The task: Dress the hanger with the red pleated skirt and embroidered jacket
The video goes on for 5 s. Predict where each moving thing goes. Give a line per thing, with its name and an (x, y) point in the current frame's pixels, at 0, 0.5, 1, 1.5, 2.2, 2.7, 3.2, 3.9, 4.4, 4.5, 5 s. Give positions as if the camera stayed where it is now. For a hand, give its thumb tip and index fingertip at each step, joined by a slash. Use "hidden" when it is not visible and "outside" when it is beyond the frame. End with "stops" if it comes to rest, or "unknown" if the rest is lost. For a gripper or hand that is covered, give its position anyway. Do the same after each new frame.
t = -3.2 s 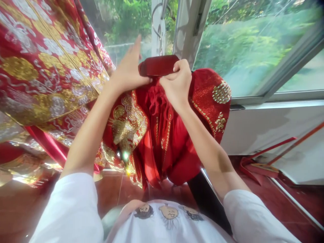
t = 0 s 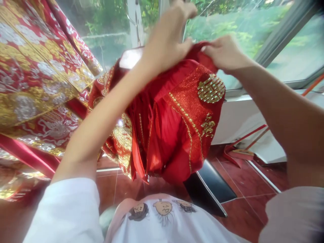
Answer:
red jacket with gold embroidery: (119, 125) (127, 120) (136, 115) (157, 115) (154, 111) (155, 110) (146, 114) (164, 109) (152, 108) (152, 107) (150, 110)
left hand: (191, 48)/(197, 30) (211, 84)/(208, 76) (174, 142)/(174, 135) (123, 57)/(107, 71) (112, 82)/(102, 77) (137, 139)/(128, 135) (159, 160)/(157, 168) (136, 161)/(138, 167) (148, 148)/(149, 151) (147, 152)/(146, 154) (127, 157)/(129, 161)

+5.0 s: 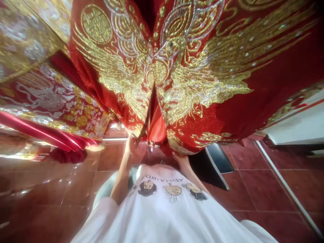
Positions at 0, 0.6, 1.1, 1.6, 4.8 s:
left hand: (132, 133)/(135, 136) (154, 145)/(151, 145) (159, 141)/(159, 142) (160, 140)/(160, 142) (169, 159)/(162, 154)
right hand: (173, 152)/(174, 149) (164, 148)/(165, 146) (162, 145)/(162, 143) (161, 140)/(160, 141) outside

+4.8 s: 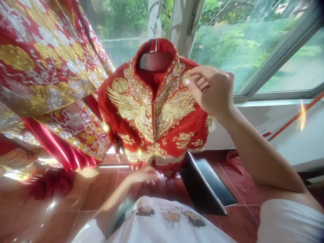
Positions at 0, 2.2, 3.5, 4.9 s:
red jacket with gold embroidery: (154, 111) (159, 110) (168, 112) hidden
left hand: (163, 168)/(158, 166) (125, 77)/(119, 81) (107, 78)/(101, 91) (110, 115)/(106, 109)

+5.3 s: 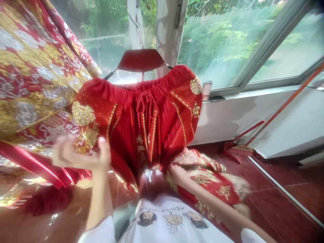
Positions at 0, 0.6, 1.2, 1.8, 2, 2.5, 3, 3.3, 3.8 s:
red pleated skirt: (144, 122) (145, 123) (146, 124) (151, 125) (156, 130) (154, 141) (149, 134) (156, 129) (149, 128)
left hand: (109, 138)/(89, 129) (134, 135)/(135, 133) (138, 132)/(140, 133) (153, 138)/(153, 132) (151, 121)/(151, 112) (154, 137)/(153, 130) (138, 117)/(142, 121) (137, 122)/(146, 120) (119, 92)/(103, 91)
right hand: (168, 173)/(171, 171) (163, 161)/(164, 162) (152, 153)/(150, 155) (160, 103)/(155, 92) (161, 102)/(157, 94) (155, 120)/(151, 121) (148, 121)/(146, 126) (153, 147)/(156, 153) (174, 79)/(188, 64)

